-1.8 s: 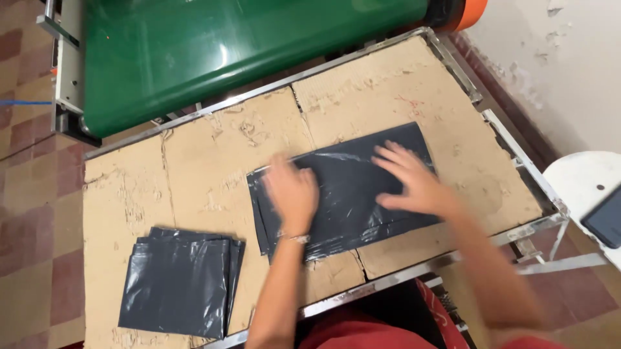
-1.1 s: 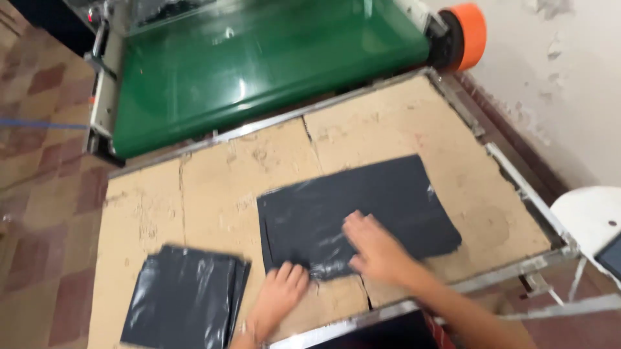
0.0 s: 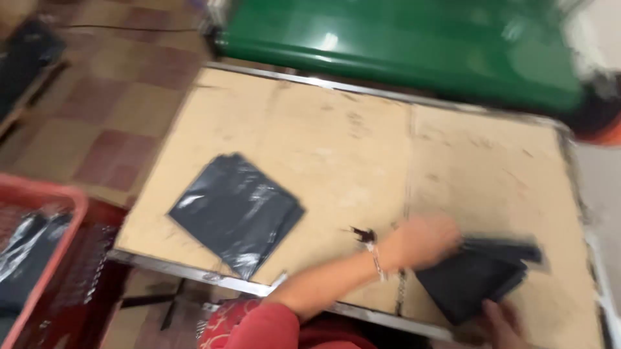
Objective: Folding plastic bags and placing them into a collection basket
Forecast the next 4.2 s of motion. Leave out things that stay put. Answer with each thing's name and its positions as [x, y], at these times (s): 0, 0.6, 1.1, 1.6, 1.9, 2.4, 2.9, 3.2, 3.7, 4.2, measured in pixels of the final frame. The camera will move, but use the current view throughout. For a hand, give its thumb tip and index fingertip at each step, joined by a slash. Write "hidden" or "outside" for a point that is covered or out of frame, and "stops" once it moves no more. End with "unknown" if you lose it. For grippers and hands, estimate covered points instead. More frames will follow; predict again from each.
black plastic bag bundle: [475, 276] [420, 255] [236, 201] [216, 212] [233, 208] outside outside outside hidden hidden
folded black plastic bag bundle: [237, 213] [246, 211] [238, 250] hidden hidden hidden hidden hidden hidden hidden
black plastic bag bundle: hidden hidden hidden hidden hidden hidden hidden outside [448, 53] [445, 120]
black plastic bag bundle: hidden hidden hidden hidden hidden hidden hidden outside [288, 27] [264, 139]
left hand: [456, 245]/[450, 241] [188, 199]/[180, 198] [170, 191]/[191, 184] [198, 182]/[189, 179] [220, 182]/[202, 167] outside outside [217, 131]/[230, 133] [280, 73]/[288, 83] [229, 248]/[230, 246]
right hand: [488, 302]/[493, 296] [462, 258]/[469, 247] [282, 200]/[313, 203] [254, 244]/[269, 212] [244, 259]/[232, 238] [125, 195]/[120, 166] [50, 265]/[31, 249] [368, 133]/[361, 132] [464, 116]/[439, 123] [448, 197]/[445, 206]

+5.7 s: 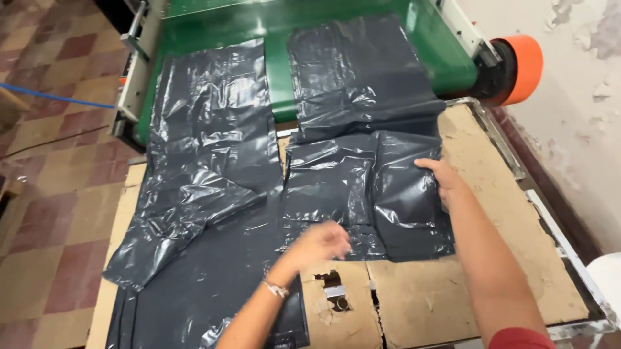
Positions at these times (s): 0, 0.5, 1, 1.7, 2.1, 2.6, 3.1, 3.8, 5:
black plastic bag bundle: [367, 145] [409, 170] [395, 197] [413, 254] [413, 251] [418, 275] [389, 238] [389, 233] [397, 252]
left hand: [347, 250]/[347, 248] [414, 226]/[419, 216] [301, 284]/[320, 286] [347, 341]/[349, 315] [346, 334]/[345, 332] [351, 344]/[352, 338] outside/[351, 347] outside/[357, 348] [293, 200]/[289, 195]
right hand: [412, 163]/[418, 158] [500, 146]/[494, 131] [492, 238]/[477, 234] [491, 278]/[492, 274] [492, 298]/[503, 277] outside/[375, 328] [465, 278]/[509, 270] [467, 260]/[474, 239] [510, 220]/[501, 215]

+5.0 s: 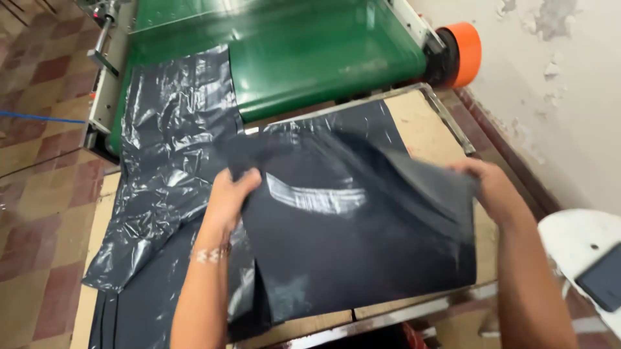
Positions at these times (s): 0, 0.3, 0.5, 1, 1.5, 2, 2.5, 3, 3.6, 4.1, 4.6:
black plastic bag bundle: [359, 218] [347, 189] [350, 183] [348, 182] [347, 182] [347, 185] [348, 200] [349, 205] [341, 200] [362, 230] [366, 241]
left hand: [261, 180]/[258, 177] [272, 196]/[275, 203] [276, 233]/[278, 236] [276, 261]/[275, 259] [275, 257]/[280, 261] [290, 273]/[286, 276] [283, 287]/[277, 283] [356, 217]/[350, 196] [343, 200]/[344, 192] [260, 203]/[285, 207] [271, 227]/[256, 213]
right hand: [459, 181]/[452, 178] [392, 152]/[400, 146] [406, 160]/[416, 150] [440, 240]/[446, 242] [443, 238]/[448, 238] [453, 235]/[458, 241] [451, 246]/[453, 247] [380, 206]/[369, 191] [369, 139]/[367, 120] [444, 231]/[434, 230] [453, 267]/[440, 256]

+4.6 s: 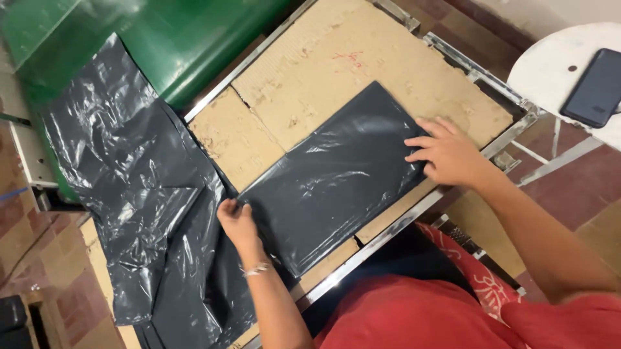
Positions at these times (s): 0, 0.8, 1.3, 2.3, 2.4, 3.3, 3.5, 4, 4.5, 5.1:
black plastic bag bundle: [335, 179] [329, 185] [325, 188] [396, 138] [396, 134] [391, 140] stops
black plastic bag bundle: [146, 199] [146, 199] [146, 199] [146, 199] [146, 199] [161, 245] [170, 231] [177, 219] [150, 233] [173, 235]
left hand: [248, 205]/[227, 199] [314, 179]/[295, 161] [320, 254]/[316, 250] [316, 168]/[298, 161] [273, 198]/[257, 194] [253, 319]/[247, 307] [139, 269]/[138, 267] [110, 238]/[102, 240] [206, 327]/[208, 321] [153, 305]/[138, 317]
right hand: [426, 165]/[411, 160] [298, 177]/[297, 145] [340, 246]/[325, 206] [451, 151]/[459, 144] [438, 139]/[443, 130] [237, 226]/[246, 210] [235, 230]/[240, 210] [244, 245]/[245, 225] [240, 226]/[246, 218] [245, 241]/[253, 234]

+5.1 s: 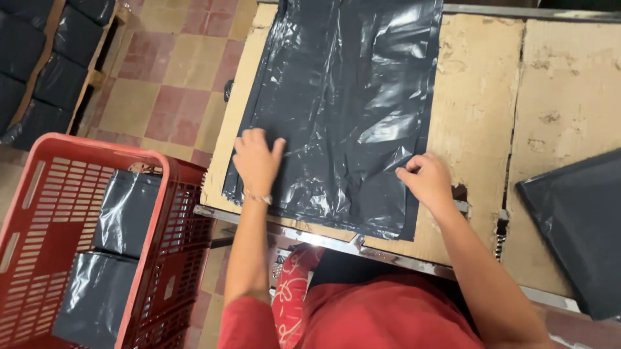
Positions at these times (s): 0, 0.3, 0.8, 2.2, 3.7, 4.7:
black plastic bag bundle: [335, 102] [339, 93] [339, 84] [384, 137] [362, 122] [424, 193]
left hand: [283, 142]/[264, 138] [257, 143]/[252, 148] [255, 141]/[249, 147] [412, 249]/[409, 229] [342, 194]/[346, 186] [241, 301]/[243, 275]
right hand: [397, 173]/[407, 173] [402, 176]/[411, 176] [390, 155]/[401, 155] [434, 193]/[438, 207] [433, 202]/[470, 163] outside/[580, 327]

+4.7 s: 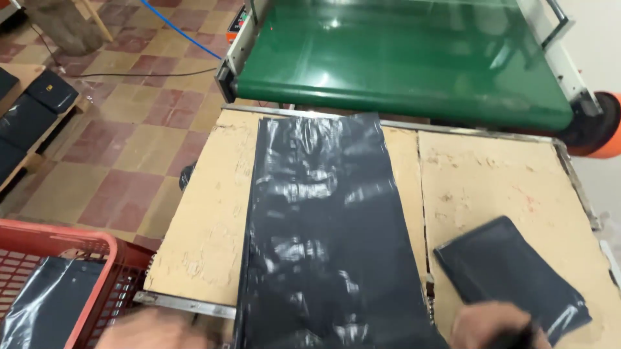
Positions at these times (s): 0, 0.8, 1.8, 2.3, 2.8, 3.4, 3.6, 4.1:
black plastic bag bundle: [325, 238] [321, 207] [332, 215] [329, 242] [330, 243] [328, 242] [331, 240] [331, 249]
left hand: outside/[193, 343] [254, 269]/[253, 260] [253, 181]/[293, 182] [263, 212]/[259, 206] [332, 216]/[326, 196] [270, 269]/[251, 238] [274, 296]/[276, 289] [287, 223]/[303, 247]
right hand: [534, 345]/outside [371, 140]/[371, 136] [377, 170]/[383, 170] [413, 265]/[402, 259] [319, 216]/[321, 196] [376, 216]/[394, 193] [307, 301]/[302, 262] [371, 295]/[369, 292]

